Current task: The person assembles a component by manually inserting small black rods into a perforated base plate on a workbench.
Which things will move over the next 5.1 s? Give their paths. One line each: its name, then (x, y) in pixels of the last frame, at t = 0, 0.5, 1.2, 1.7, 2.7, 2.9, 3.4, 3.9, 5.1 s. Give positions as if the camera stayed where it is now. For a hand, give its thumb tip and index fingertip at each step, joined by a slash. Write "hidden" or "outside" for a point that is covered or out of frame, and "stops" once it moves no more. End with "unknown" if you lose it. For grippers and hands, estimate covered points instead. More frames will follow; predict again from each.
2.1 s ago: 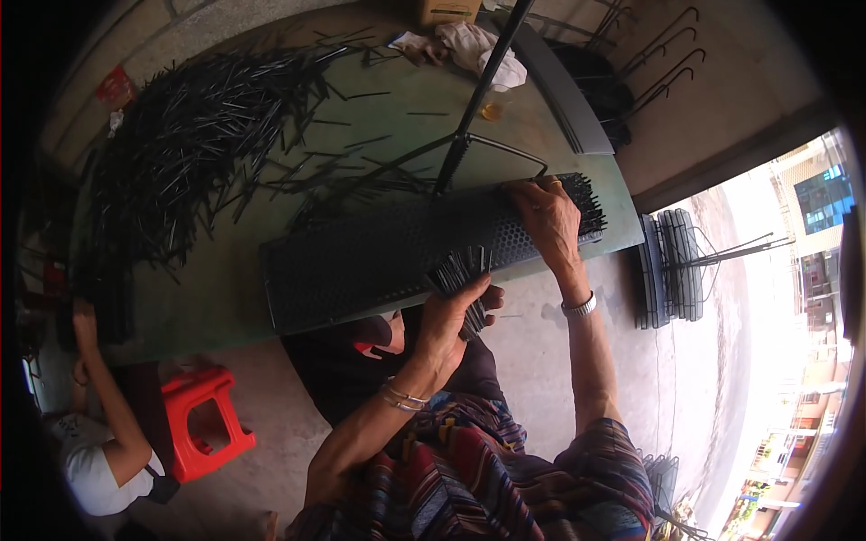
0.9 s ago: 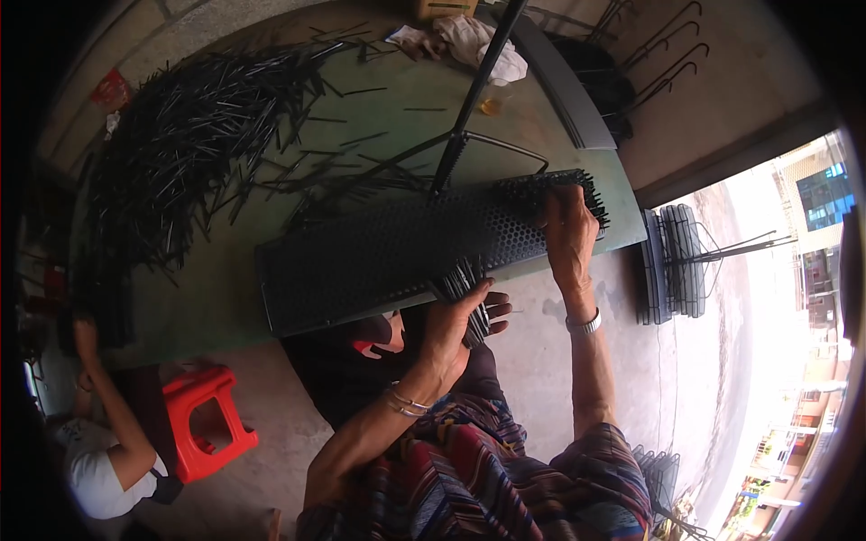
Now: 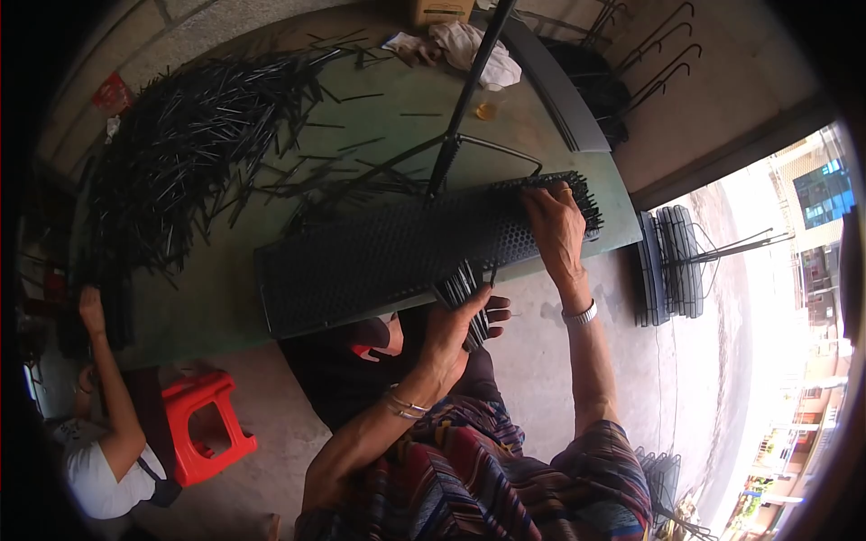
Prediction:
bundle of small black rods: (467, 296) (466, 295) (459, 294) (465, 293) (458, 295) (453, 293) (453, 290) stops
left hand: (486, 288)/(490, 289) (486, 285)/(493, 285) (476, 282)/(485, 283) (484, 284)/(488, 285) (483, 284)/(488, 284) (476, 284)/(483, 280) (475, 278)/(477, 274) (472, 277)/(481, 275) (469, 277)/(475, 284)
right hand: (530, 199)/(531, 192) (520, 229)/(517, 214) (559, 226)/(560, 221) (553, 218)/(553, 213) (493, 269)/(491, 263) (490, 268)/(489, 264) (502, 253)/(500, 248) (524, 180)/(530, 177) (501, 185)/(502, 177)

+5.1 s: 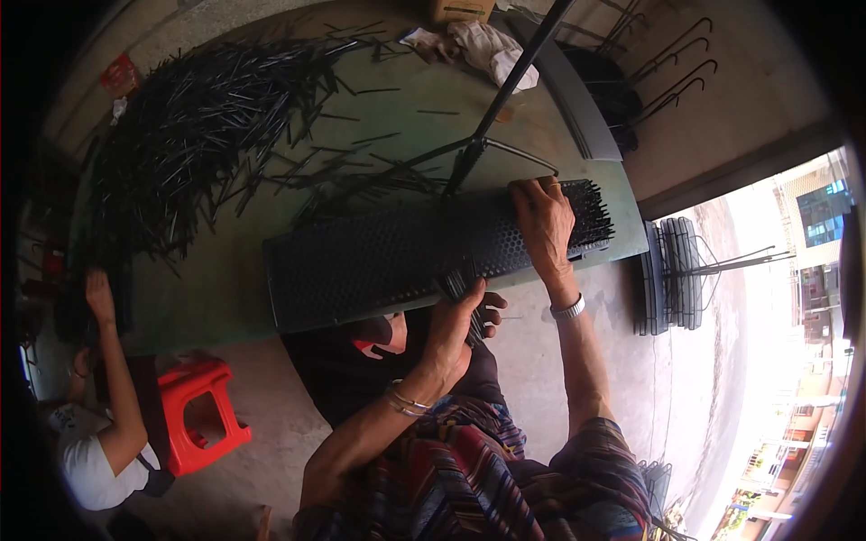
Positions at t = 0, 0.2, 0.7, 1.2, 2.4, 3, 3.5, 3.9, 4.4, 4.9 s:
left hand: (482, 280)/(487, 287) (483, 279)/(488, 284) (488, 283)/(490, 284) (478, 278)/(486, 276) (489, 287)/(494, 288) (495, 293)/(498, 291) (485, 286)/(488, 286) stops
right hand: (518, 190)/(519, 181) (521, 189)/(521, 185) (491, 256)/(489, 249) (546, 219)/(543, 215) (533, 202)/(533, 192) (505, 272)/(501, 269) (552, 236)/(548, 234) (561, 210)/(559, 207) (542, 210)/(545, 205) (534, 227)/(541, 211)

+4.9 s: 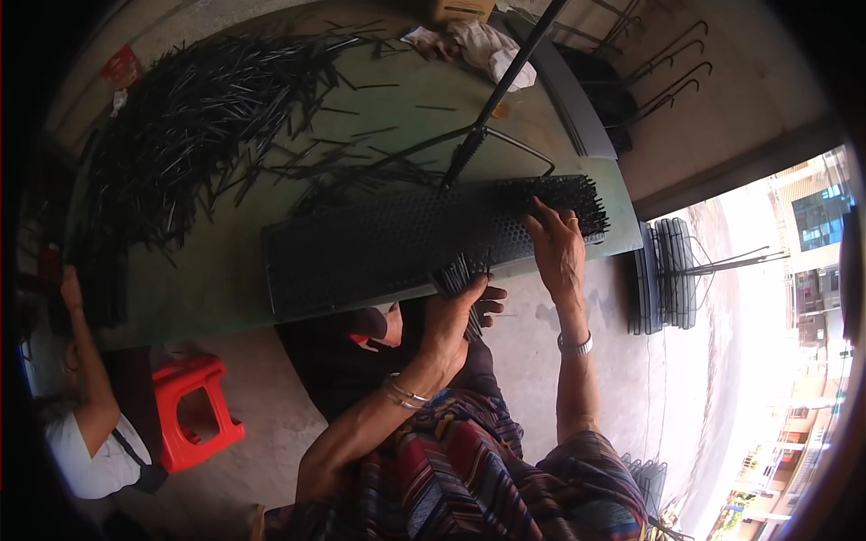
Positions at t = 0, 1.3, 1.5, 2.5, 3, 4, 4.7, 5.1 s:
right hand: (530, 218)/(537, 202) (515, 186)/(515, 180) (511, 182)/(512, 174) (502, 254)/(495, 253) (537, 190)/(539, 186) (516, 185)/(514, 177) (496, 255)/(491, 251) (503, 262)/(500, 262)

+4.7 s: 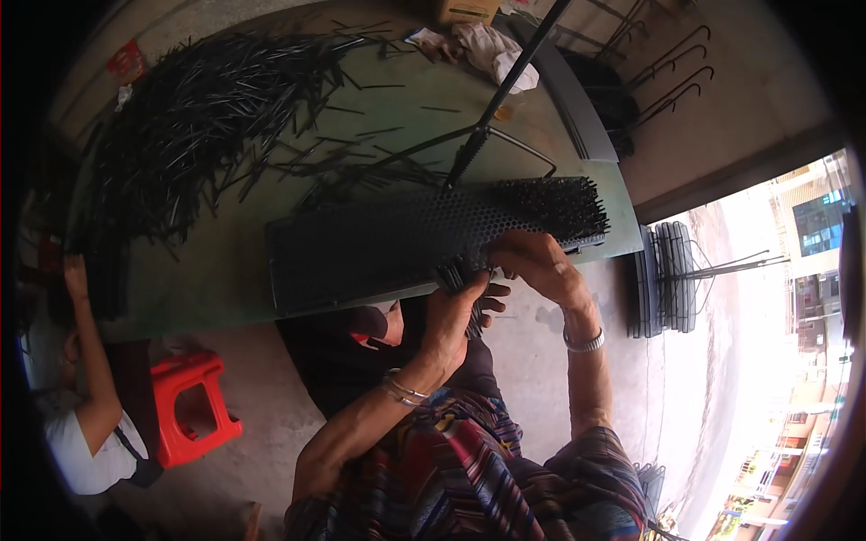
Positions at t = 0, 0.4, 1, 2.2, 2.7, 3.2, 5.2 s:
right hand: (497, 255)/(492, 251) (504, 262)/(501, 262) (549, 204)/(551, 198) (546, 201)/(546, 197) (533, 201)/(531, 197) (532, 202)/(531, 191) (569, 214)/(565, 208)

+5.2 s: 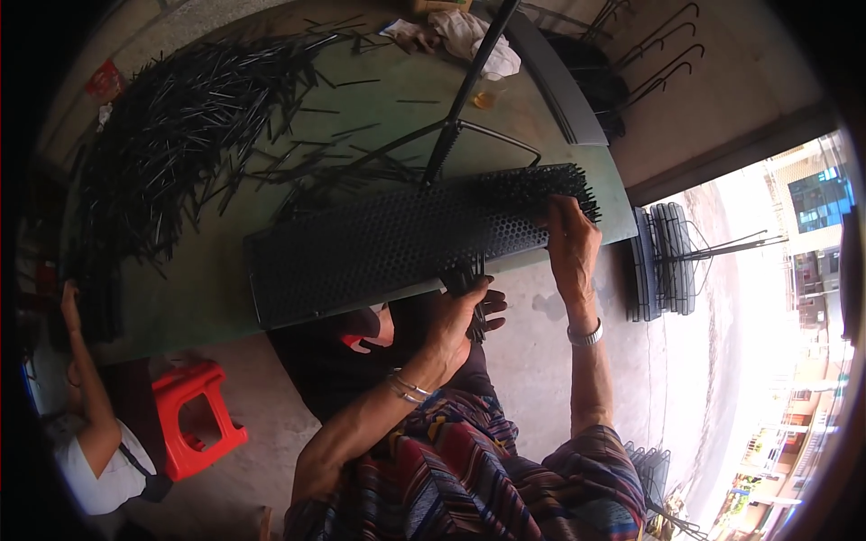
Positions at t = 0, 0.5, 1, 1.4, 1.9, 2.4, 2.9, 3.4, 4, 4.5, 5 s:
bundle of small black rods: (467, 285) (466, 284) (466, 287) (468, 288) (467, 291) (465, 291) (458, 289) (459, 285) (452, 282) (438, 283) (463, 293)
left hand: (485, 281)/(491, 283) (489, 281)/(492, 286) (494, 283)/(497, 284) (497, 285)/(501, 284) (483, 273)/(489, 273) (482, 284)/(489, 286) (485, 280)/(489, 284) (481, 272)/(487, 279) (478, 272)/(485, 273) (454, 260)/(466, 270) (475, 278)/(487, 278)
right hand: (557, 205)/(552, 198) (539, 207)/(535, 197) (500, 266)/(495, 257) (512, 264)/(506, 265) (553, 239)/(551, 237) (547, 208)/(548, 205) (537, 202)/(536, 197) (517, 228)/(518, 213) (491, 253)/(483, 250) (508, 212)/(507, 211) (505, 174)/(507, 166)

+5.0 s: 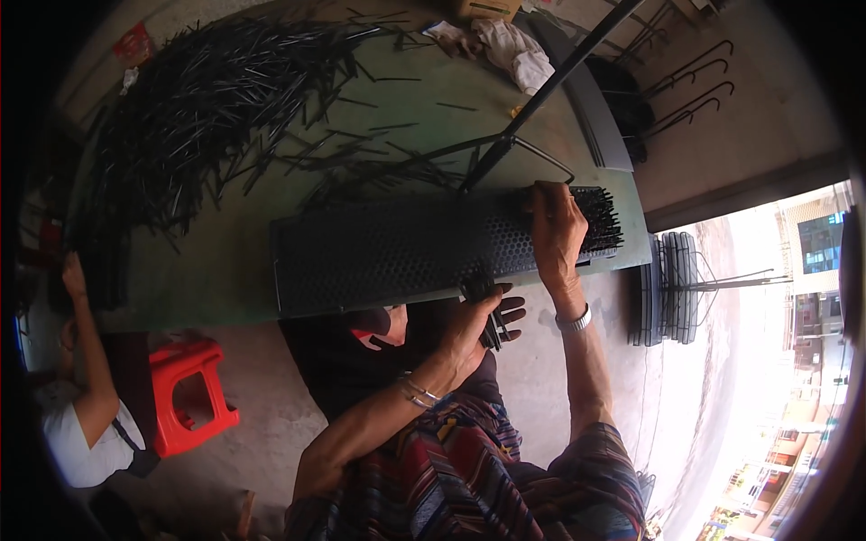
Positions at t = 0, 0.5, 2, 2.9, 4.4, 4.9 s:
bundle of small black rods: (484, 302) (479, 295) (253, 249) (306, 221) (442, 288) (449, 276)
black perforated base plate: (442, 250) (442, 250) (442, 248) (455, 229) stops
left hand: (499, 288)/(509, 289) (497, 288)/(505, 290) (268, 246)/(259, 271) (327, 213)/(341, 222) (451, 272)/(462, 275) (463, 271)/(475, 278)
right hand: (540, 192)/(543, 184) (543, 188)/(540, 183) (526, 204)/(526, 187) (522, 225)/(515, 225) (551, 203)/(552, 200) (539, 205)/(548, 184)

